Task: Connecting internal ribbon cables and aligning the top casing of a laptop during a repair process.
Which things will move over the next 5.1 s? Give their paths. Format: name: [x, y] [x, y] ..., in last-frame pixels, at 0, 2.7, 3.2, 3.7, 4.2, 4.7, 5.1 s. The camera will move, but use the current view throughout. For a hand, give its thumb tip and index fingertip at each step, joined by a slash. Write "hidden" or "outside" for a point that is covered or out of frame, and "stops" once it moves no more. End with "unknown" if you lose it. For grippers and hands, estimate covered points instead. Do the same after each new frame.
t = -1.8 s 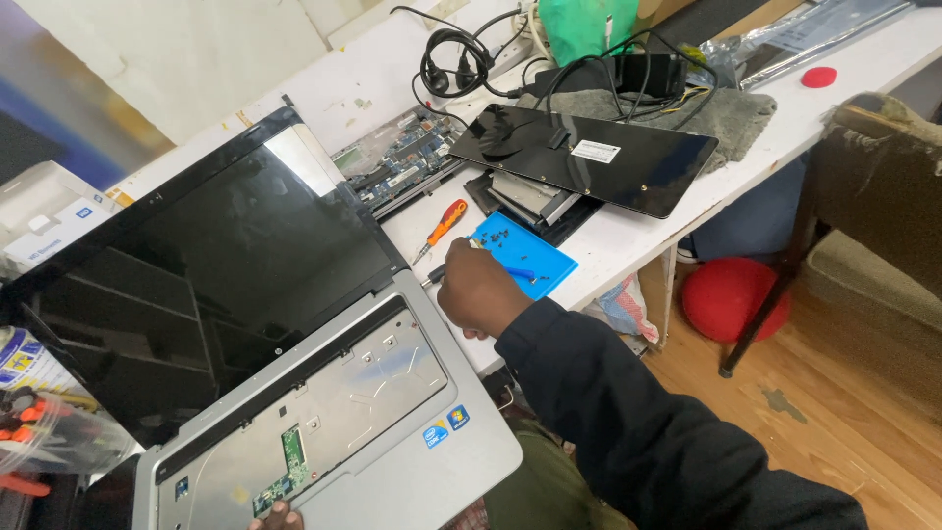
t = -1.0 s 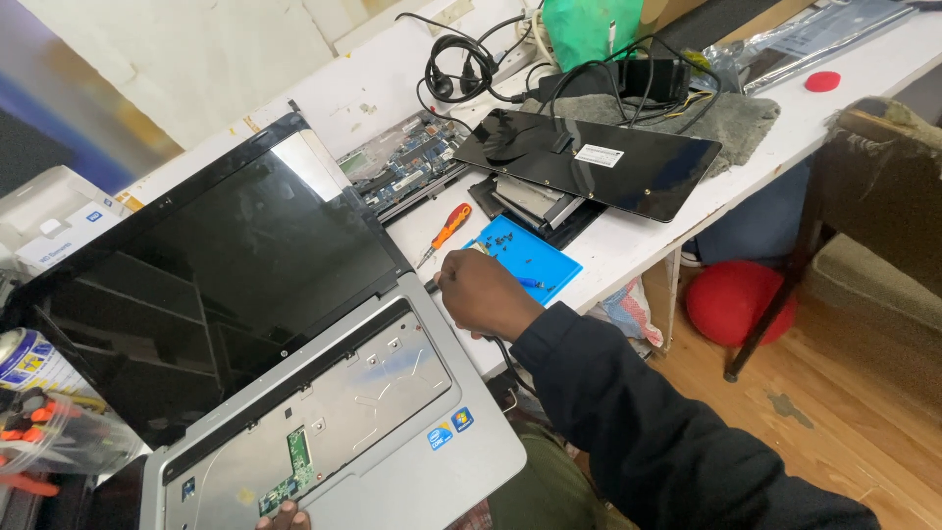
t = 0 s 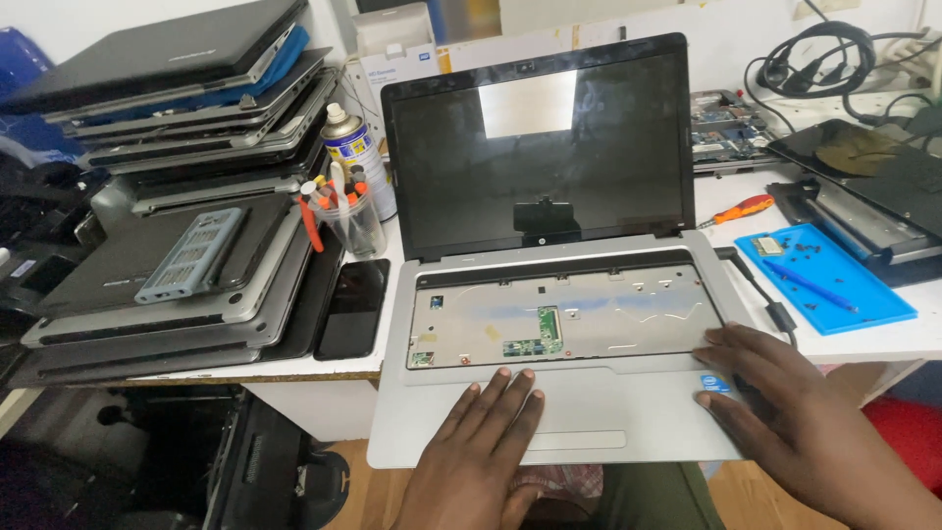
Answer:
left hand: [544, 486]/[542, 398] [478, 284]/[468, 260] [478, 282]/[466, 254] [480, 283]/[465, 252] [480, 292]/[465, 257] stops

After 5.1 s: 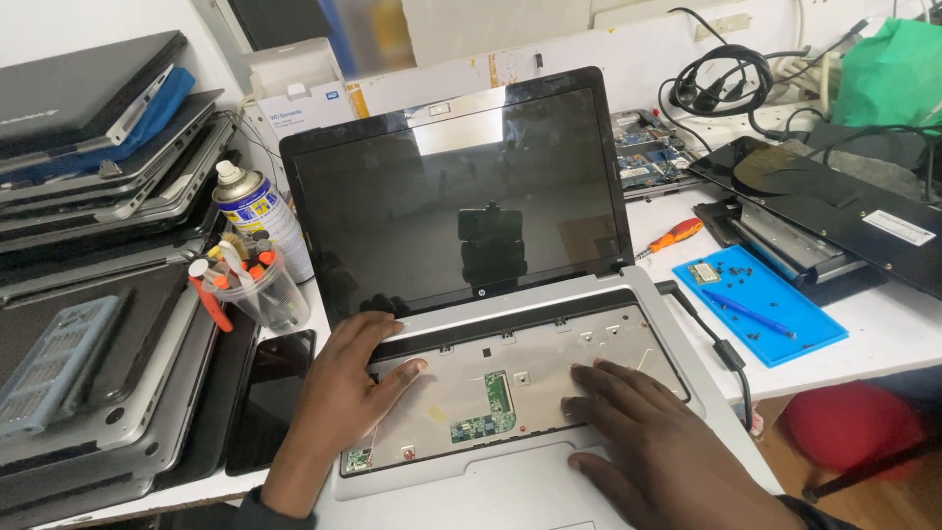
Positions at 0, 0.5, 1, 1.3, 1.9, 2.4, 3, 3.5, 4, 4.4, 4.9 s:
left hand: [417, 365]/[402, 326] [415, 365]/[401, 327] [416, 365]/[401, 328] [416, 365]/[402, 329] [415, 365]/[401, 328] [416, 366]/[402, 328] [416, 366]/[402, 328] [416, 366]/[402, 328] [417, 365]/[396, 319] [416, 366]/[396, 318] [372, 333]/[386, 307]

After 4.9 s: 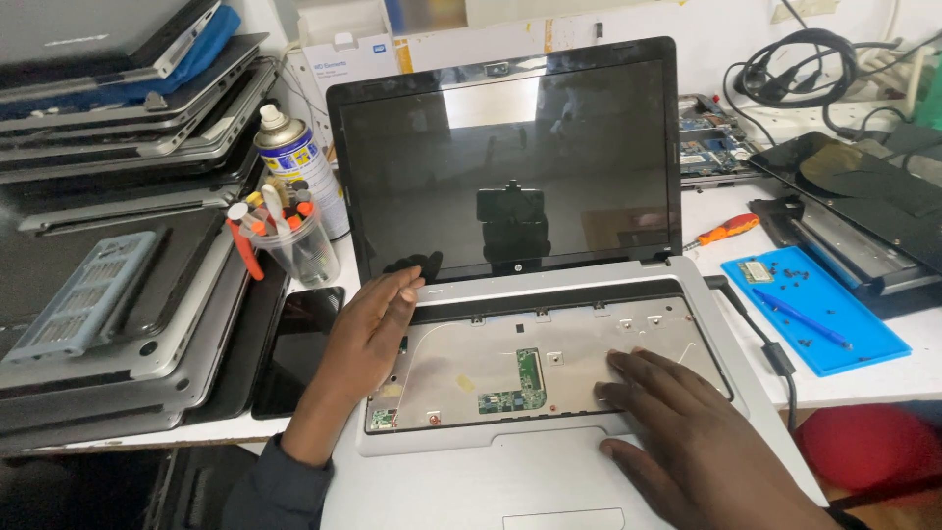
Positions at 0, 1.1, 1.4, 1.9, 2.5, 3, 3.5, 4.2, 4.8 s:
left hand: [409, 293]/[421, 269] [407, 294]/[418, 270] [405, 293]/[416, 270] [406, 293]/[418, 271] [413, 299]/[425, 279] [419, 305]/[432, 292] [403, 296]/[418, 274] [415, 311]/[433, 277] [422, 312]/[437, 277]

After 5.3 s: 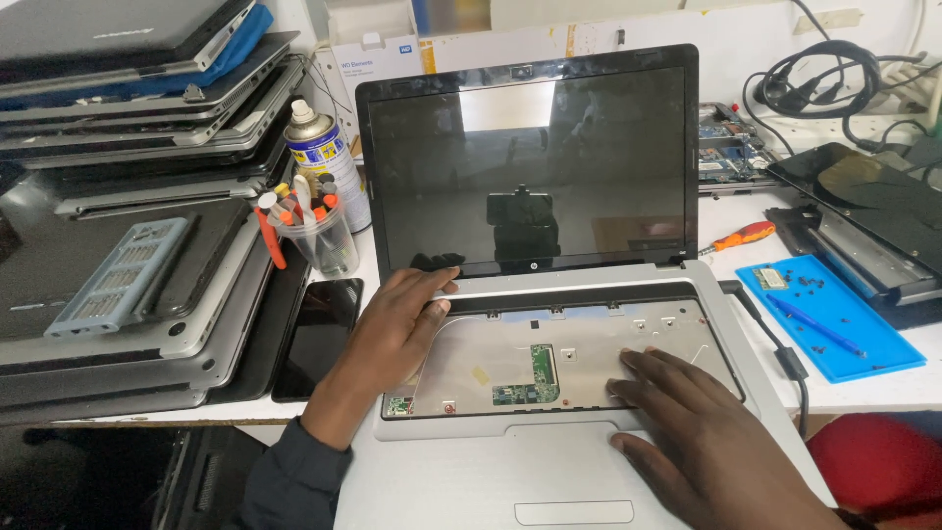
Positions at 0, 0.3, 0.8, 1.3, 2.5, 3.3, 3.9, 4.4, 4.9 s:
silver HP laptop with keyboard removed: [534, 293] [534, 293] [539, 300] [538, 311] [532, 313] [529, 311] [540, 299] stops
left hand: [443, 302]/[456, 270] [444, 302]/[456, 269] [450, 309]/[460, 279] [373, 262]/[366, 242] [392, 329]/[381, 299] [389, 333]/[376, 299] [392, 336]/[380, 301] [386, 335]/[373, 301] [384, 320]/[375, 295]
right hand: [618, 444]/[609, 392] [618, 444]/[610, 392] [618, 474]/[607, 408] outside/[610, 437] [689, 529]/[632, 434] outside/[647, 450] [778, 366]/[768, 342] [679, 306]/[682, 275] [672, 303]/[673, 274]

